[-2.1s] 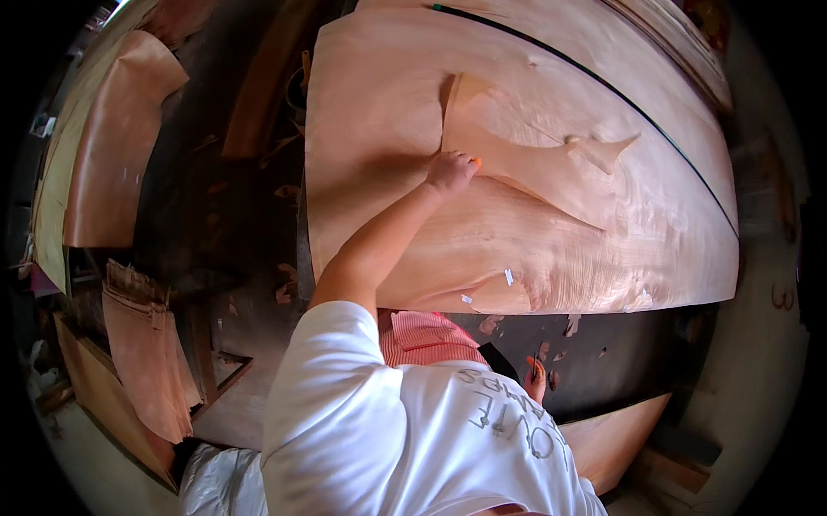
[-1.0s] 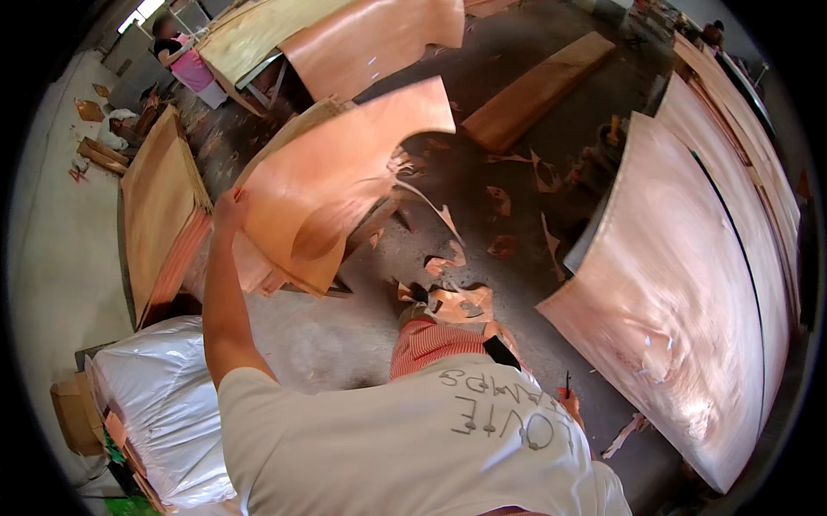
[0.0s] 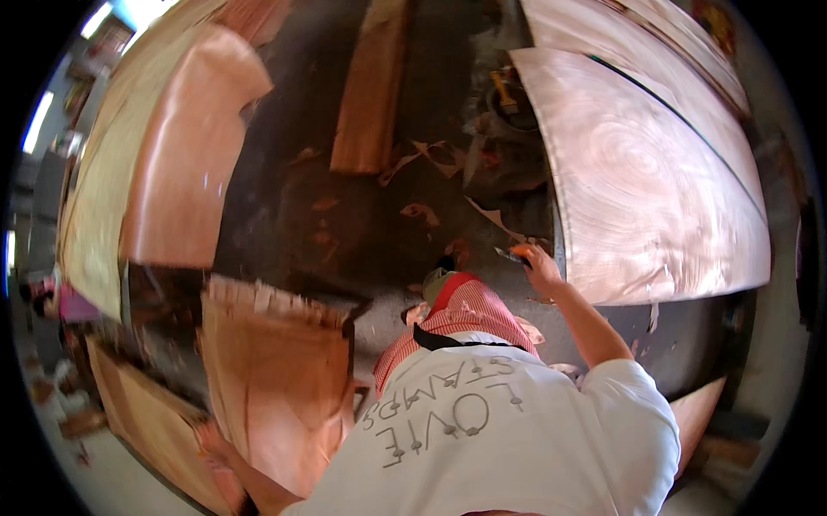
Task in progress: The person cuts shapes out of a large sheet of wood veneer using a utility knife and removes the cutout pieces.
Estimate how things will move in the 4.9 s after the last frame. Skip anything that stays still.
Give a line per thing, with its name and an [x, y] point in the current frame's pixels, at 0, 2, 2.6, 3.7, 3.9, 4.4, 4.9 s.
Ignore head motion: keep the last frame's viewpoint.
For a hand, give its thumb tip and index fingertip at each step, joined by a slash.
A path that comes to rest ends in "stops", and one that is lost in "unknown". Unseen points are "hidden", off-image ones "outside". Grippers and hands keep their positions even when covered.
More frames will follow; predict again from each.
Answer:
large veneer sheet with oval patches: [646, 187] [646, 187] [650, 212] [676, 247] [680, 252] [676, 332] [653, 396]
long black rod: [685, 123] [685, 123] [651, 163] [558, 223] [582, 258] [566, 419] [546, 511]
black utility knife: [512, 257] [547, 111] [616, 148] [597, 222] [623, 264] [596, 425] [552, 504]
left hand: [217, 434]/[207, 437] [518, 135]/[510, 139] [510, 184]/[500, 185] [553, 208]/[552, 209] [538, 199]/[535, 203] [554, 303]/[549, 299] [572, 364]/[559, 361]
right hand: [528, 266]/[518, 252] [528, 88]/[532, 86] [600, 143]/[609, 143] [584, 206]/[582, 214] [609, 241]/[604, 247] [595, 412]/[590, 414] [568, 505]/[568, 503]

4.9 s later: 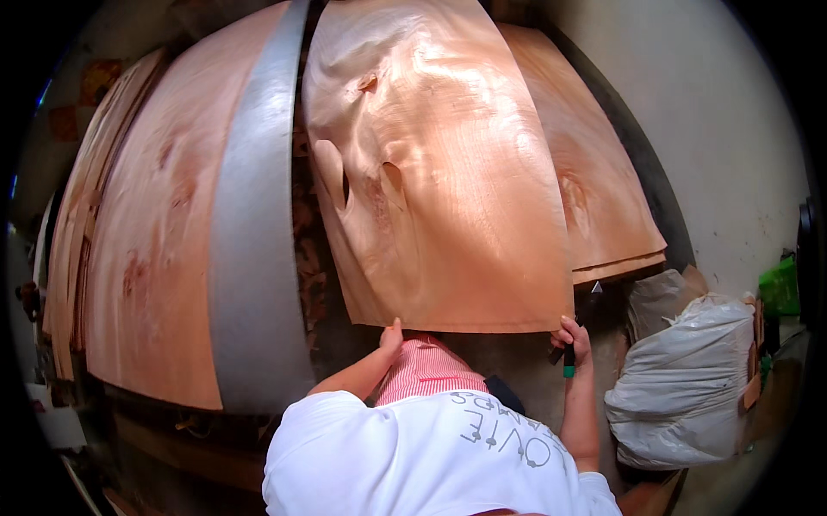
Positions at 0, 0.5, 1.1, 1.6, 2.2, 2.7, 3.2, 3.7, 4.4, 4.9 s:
large veneer sheet with oval patches: [433, 155] [516, 168] [589, 161] [597, 160] [586, 164] [571, 187] [561, 210] [556, 214] [567, 250] [573, 253]
long black rod: [569, 357] [648, 311] [684, 286] [698, 278] [675, 261] [662, 264] hidden hidden hidden [643, 271]
black utility knife: [558, 351] [659, 270] [688, 256] [691, 262] [669, 247] [657, 247] [654, 248] [649, 250] [644, 254] [639, 259]
left hand: [397, 319]/[399, 330] [427, 301]/[438, 313] [512, 292]/[510, 292] [539, 297]/[533, 297] [554, 278]/[550, 280] [553, 277]/[551, 283] [518, 286]/[512, 288] [518, 287]/[518, 289] [511, 293]/[513, 294] [561, 280]/[551, 279]
right hand: [564, 318]/[561, 319] [641, 281]/[641, 283] [679, 263]/[681, 268] [683, 268]/[683, 270] [664, 251]/[665, 253] [653, 250]/[655, 251] [651, 253]/[656, 254] [646, 254]/[651, 256] [641, 259]/[646, 258] [636, 263]/[642, 261]

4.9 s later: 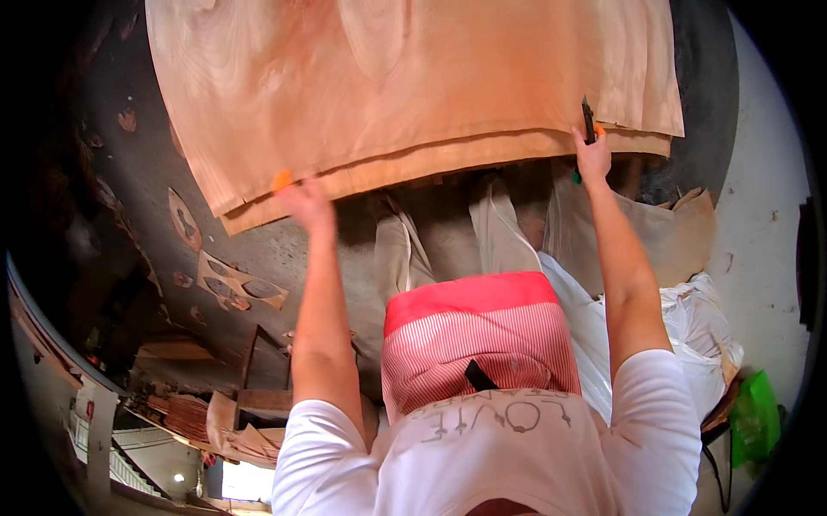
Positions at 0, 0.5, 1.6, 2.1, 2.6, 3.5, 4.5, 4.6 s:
large veneer sheet with oval patches: [413, 64] outside stops
long black rod: [578, 170] [633, 205] outside [494, 200] [487, 317] [498, 318] [353, 362] [336, 360]
black utility knife: [588, 121] [630, 216] [554, 331] hidden hidden hidden hidden hidden
left hand: [310, 178]/[291, 177] [412, 153]/[385, 129] [279, 288]/[256, 264] [347, 367]/[330, 346] [514, 337]/[514, 332] [528, 412]/[526, 414] [462, 446]/[471, 440] [469, 455]/[477, 451]
right hand: [574, 130]/[596, 127] [623, 220]/[628, 224] [543, 343]/[545, 342] [498, 388]/[504, 382] [526, 422]/[531, 417] [536, 432]/[541, 427] [546, 435]/[551, 430] [549, 435]/[553, 430]

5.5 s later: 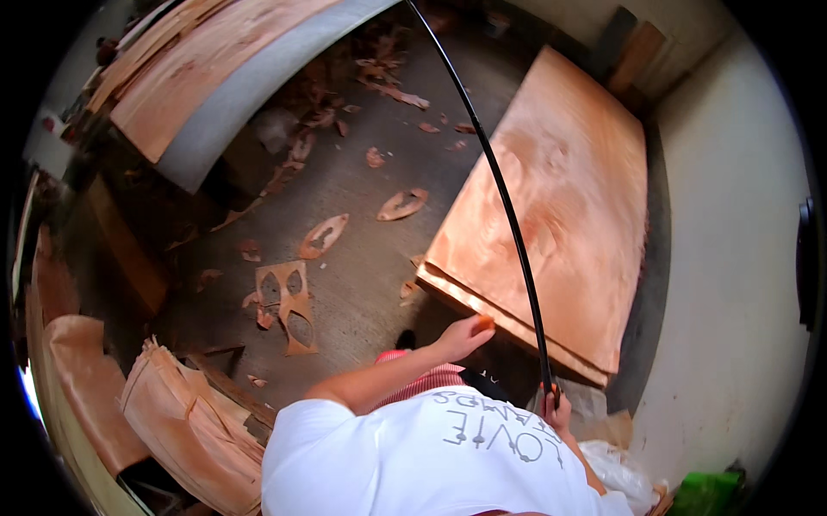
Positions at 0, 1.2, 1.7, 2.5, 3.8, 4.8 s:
large veneer sheet with ragged hole and red knots: [207, 64] [207, 64] [207, 64] [198, 65] [277, 57] [277, 57]
long black rod: [504, 193] [320, 26] [276, 23] [273, 22] [219, 30] outside
black utility knife: hidden [352, 78] [294, 73] [281, 63] [257, 91] [383, 39]
left hand: [489, 333]/[491, 321] [230, 181]/[230, 186] [174, 148]/[162, 149] [153, 149]/[157, 151] [164, 121]/[156, 124] [330, 54]/[331, 59]
right hand: [548, 396]/[543, 392] [350, 74]/[340, 82] [292, 70]/[286, 81] [281, 62]/[273, 70] [253, 95]/[250, 104] [381, 41]/[380, 48]

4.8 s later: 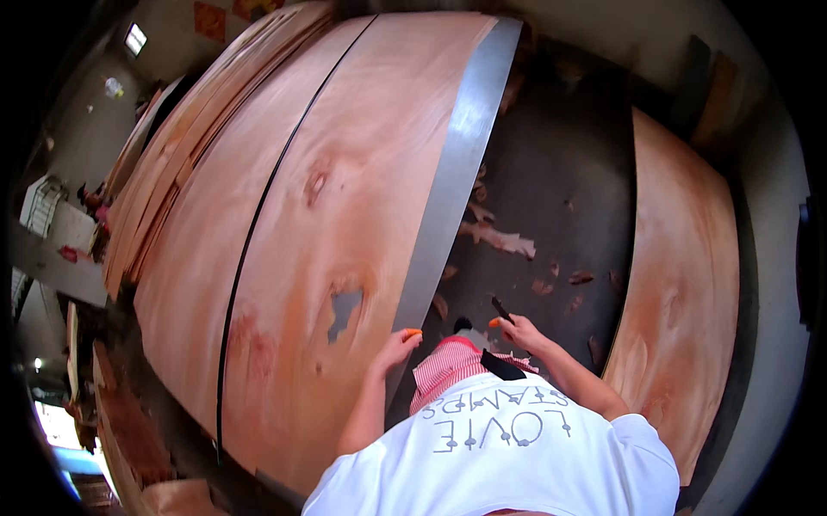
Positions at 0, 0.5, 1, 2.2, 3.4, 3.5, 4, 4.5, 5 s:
large veneer sheet with ragged hole and red knots: [310, 232] [310, 232] [339, 166] [351, 209] [327, 258] stops
black utility knife: [501, 310] [506, 194] [459, 134] [495, 116] [495, 223] [498, 230] [523, 270] [518, 316] [464, 450]
left hand: [420, 337]/[421, 336] [449, 224]/[453, 229] [420, 210]/[442, 216] [422, 269]/[425, 271] [420, 337]/[400, 352] [422, 340]/[403, 354] [539, 377]/[531, 383] [529, 438]/[519, 442] outside
right hand: [500, 320]/[500, 331] [511, 204]/[513, 197] [475, 142]/[471, 139] [488, 121]/[492, 126] [502, 227]/[504, 230] [504, 235]/[505, 237] [529, 273]/[529, 275] [528, 319]/[529, 314] [472, 451]/[475, 449]

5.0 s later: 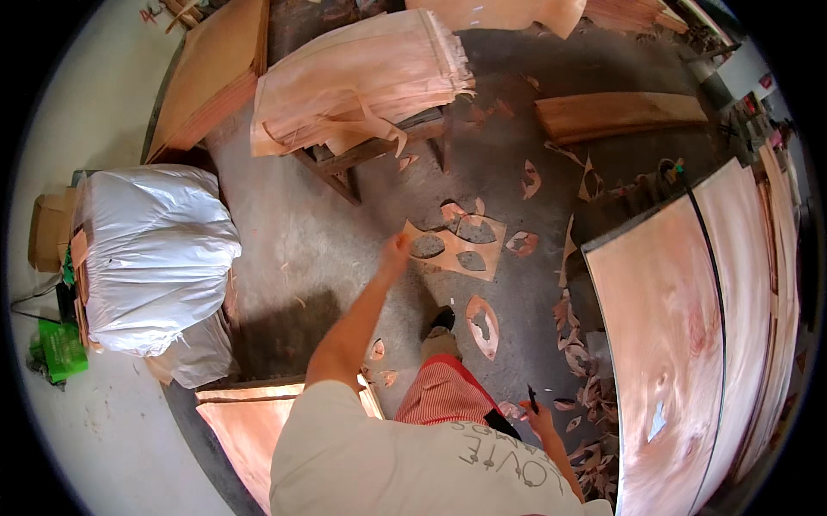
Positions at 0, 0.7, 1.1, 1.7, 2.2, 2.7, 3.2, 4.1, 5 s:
veneer offcut with cut-out holes: [336, 106] [348, 106] [355, 104] [346, 167] [713, 324] [718, 417] [662, 417] [669, 421] [685, 342]
black utility knife: [532, 399] [540, 395] [528, 379] [519, 434] [517, 495] [563, 497] [636, 481] [617, 489] [655, 456]
left hand: [407, 239]/[404, 239] [344, 85]/[347, 88] [336, 105]/[336, 104] [309, 124]/[311, 106] [708, 277]/[701, 284] [717, 424]/[721, 416] [643, 463]/[644, 450] [686, 414]/[688, 411] [671, 355]/[662, 352]
right hand: [527, 406]/[523, 405] [531, 402]/[526, 403] [521, 381]/[516, 383] [512, 440]/[506, 439] [511, 496]/[508, 494] [561, 496]/[558, 493] [633, 479]/[634, 471] [616, 487]/[616, 482] [655, 455]/[650, 445]

